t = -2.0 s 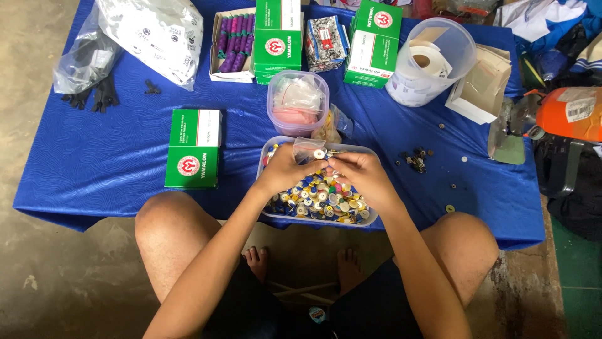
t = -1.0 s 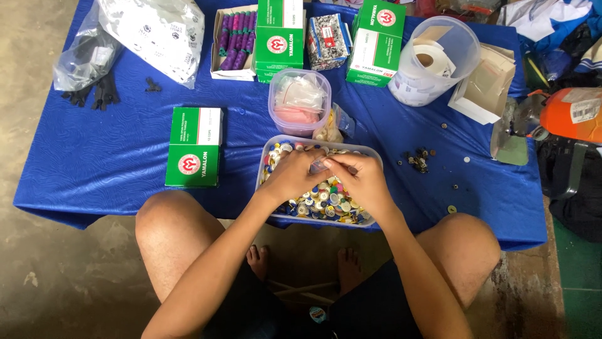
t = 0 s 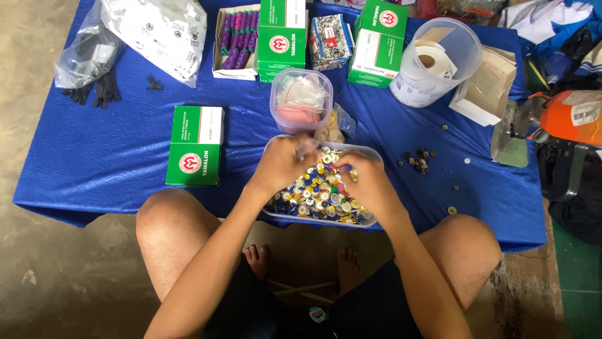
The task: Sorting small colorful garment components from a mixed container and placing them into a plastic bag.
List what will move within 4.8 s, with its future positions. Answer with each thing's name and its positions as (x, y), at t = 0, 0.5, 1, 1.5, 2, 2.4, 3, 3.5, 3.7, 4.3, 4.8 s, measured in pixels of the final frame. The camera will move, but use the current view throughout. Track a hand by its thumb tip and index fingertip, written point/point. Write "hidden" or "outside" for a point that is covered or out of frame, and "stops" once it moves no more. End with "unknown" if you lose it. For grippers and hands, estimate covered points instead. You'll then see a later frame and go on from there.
small clear plastic bag: (305, 147) (309, 164) (305, 157) (303, 152) (304, 150) (304, 158) (307, 164) (307, 166) (310, 167) (313, 165) (312, 156)
small bunch of blue buttons: hidden hidden hidden (317, 164) (320, 162) (325, 167) (331, 171) (333, 172) (333, 174) (330, 169) (327, 161)
left hand: (319, 153)/(314, 154) (313, 173)/(314, 164) (309, 165)/(312, 161) (320, 159)/(319, 155) (316, 160)/(320, 149) (313, 166)/(316, 159) (309, 167)/(310, 163) (311, 174)/(310, 167) (315, 176)/(314, 169) (320, 174)/(319, 167) (322, 160)/(328, 154)
right hand: (342, 168)/(334, 163) (328, 174)/(325, 164) (329, 172)/(325, 170) (318, 171)/(317, 162) (321, 170)/(323, 159) (330, 170)/(323, 159) (329, 175)/(324, 166) (327, 175)/(327, 166) (326, 177)/(326, 170) (324, 171)/(324, 168) (324, 167)/(322, 163)

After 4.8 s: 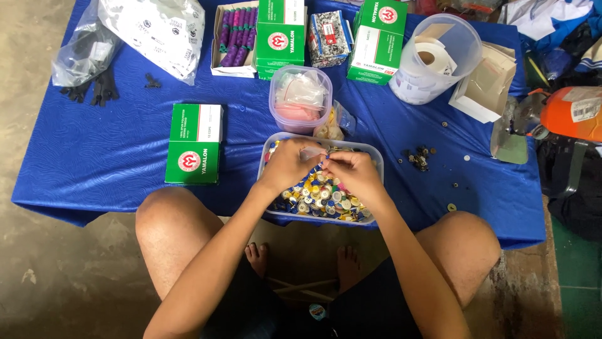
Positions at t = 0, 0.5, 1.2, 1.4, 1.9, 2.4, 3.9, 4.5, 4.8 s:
small clear plastic bag: (311, 153) (312, 148) (325, 163) (321, 158) (315, 155) (282, 126) (304, 153) (306, 152) (310, 161)
small bunch of blue buttons: (326, 157) (341, 150) (330, 156) hidden hidden hidden hidden hidden hidden
left hand: (322, 156)/(328, 151) (328, 146)/(327, 142) (338, 173)/(328, 161) (337, 168)/(330, 153) (335, 165)/(326, 149) (295, 118)/(302, 138) (314, 160)/(316, 157) (317, 156)/(324, 155) (314, 169)/(319, 164)
right hand: (324, 163)/(321, 159) (346, 155)/(335, 145) (343, 160)/(323, 146) (337, 157)/(320, 144) (333, 157)/(321, 149) (320, 169)/(313, 160) (321, 166)/(318, 154) (325, 162)/(322, 155) (333, 163)/(333, 157)

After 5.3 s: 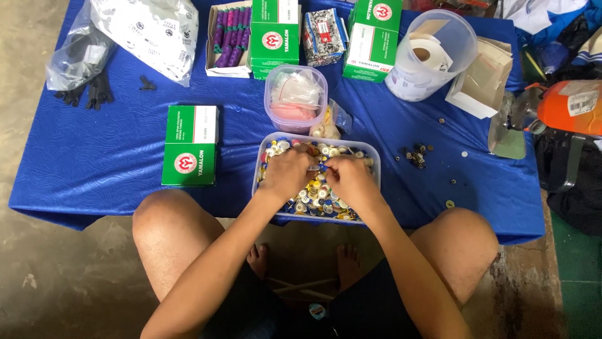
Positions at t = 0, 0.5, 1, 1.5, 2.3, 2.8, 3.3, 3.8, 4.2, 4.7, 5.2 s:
small clear plastic bag: (312, 167) (313, 165) (307, 154) (301, 148) (300, 148) (308, 153) (314, 161) (314, 162) (312, 159) (312, 166) (314, 165)
small bunch of blue buttons: (323, 167) (323, 167) (322, 158) (319, 153) (323, 148) (336, 141) hidden hidden hidden hidden hidden
left hand: (313, 173)/(315, 168) (314, 169)/(317, 166) (316, 158)/(320, 155) (316, 152)/(320, 147) (318, 150)/(320, 141) (324, 157)/(323, 151) (331, 169)/(322, 161) (327, 166)/(320, 165) (331, 165)/(328, 162) (315, 174)/(317, 169) (316, 171)/(320, 161)
right hand: (328, 170)/(326, 167) (323, 169)/(320, 164) (326, 165)/(322, 157) (321, 162)/(320, 152) (323, 153)/(321, 146) (338, 145)/(337, 136) (322, 160)/(317, 152) (319, 162)/(317, 157) (321, 160)/(310, 149) (328, 173)/(324, 162) (331, 170)/(329, 165)

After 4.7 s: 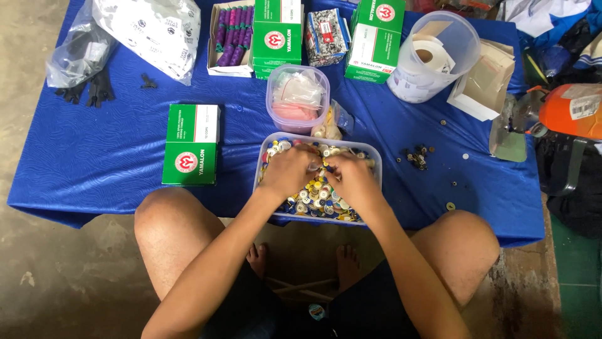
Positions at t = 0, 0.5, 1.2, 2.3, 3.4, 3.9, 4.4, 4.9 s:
small clear plastic bag: (313, 166) (315, 165) (310, 161) (306, 154) (320, 162) (305, 153) (300, 146) (310, 155)
small bunch of blue buttons: hidden (336, 168) (332, 168) hidden hidden hidden hidden (327, 155)
left hand: (316, 174)/(319, 168) (318, 170)/(322, 161) (310, 163)/(313, 157) (324, 161)/(326, 156) (322, 170)/(323, 164) (317, 159)/(317, 155) (320, 152)/(319, 148) (326, 161)/(329, 155)
right hand: (330, 173)/(325, 161) (332, 170)/(331, 165) (332, 171)/(328, 163) (323, 160)/(323, 157) (359, 182)/(356, 183) (357, 184)/(358, 186) (346, 163)/(344, 158) (326, 155)/(321, 152)

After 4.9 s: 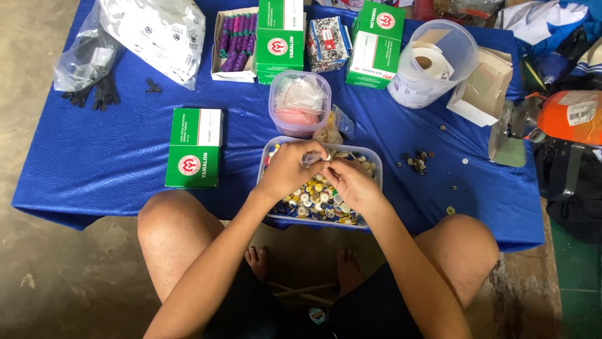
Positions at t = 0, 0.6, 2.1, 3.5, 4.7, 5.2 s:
small clear plastic bag: (311, 158) (306, 150) (321, 164) (322, 145) (303, 176) (301, 165)
left hand: (327, 164)/(331, 158) (320, 157)/(315, 143) (328, 181)/(326, 158) (332, 154)/(331, 141) (309, 188)/(308, 177) (301, 173)/(309, 160)
right hand: (327, 158)/(322, 155) (332, 159)/(329, 151) (339, 168)/(329, 156) (353, 153)/(346, 145) (326, 187)/(324, 185) (325, 180)/(320, 177)

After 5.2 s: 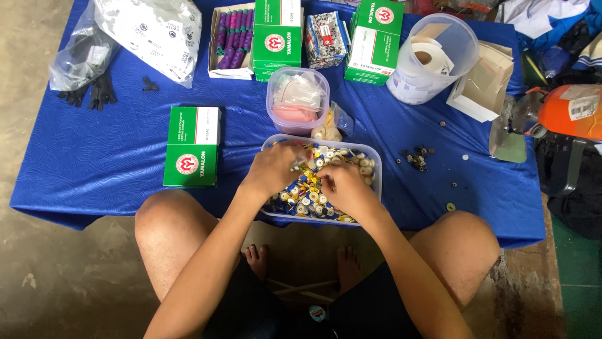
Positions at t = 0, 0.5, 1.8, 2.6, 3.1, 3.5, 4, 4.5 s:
small clear plastic bag: (300, 164) (304, 175) (305, 178) (306, 162) (304, 159) stops
left hand: (299, 172)/(308, 158) (307, 184)/(308, 174) (312, 191)/(313, 179) (317, 168)/(320, 166) (321, 164)/(325, 160) stops
right hand: (324, 179)/(318, 175) (326, 184)/(323, 175) (324, 193)/(321, 185) (327, 172)/(323, 166) (327, 166)/(325, 159) (326, 164)/(326, 154) (324, 171)/(324, 152) (322, 167)/(321, 157)

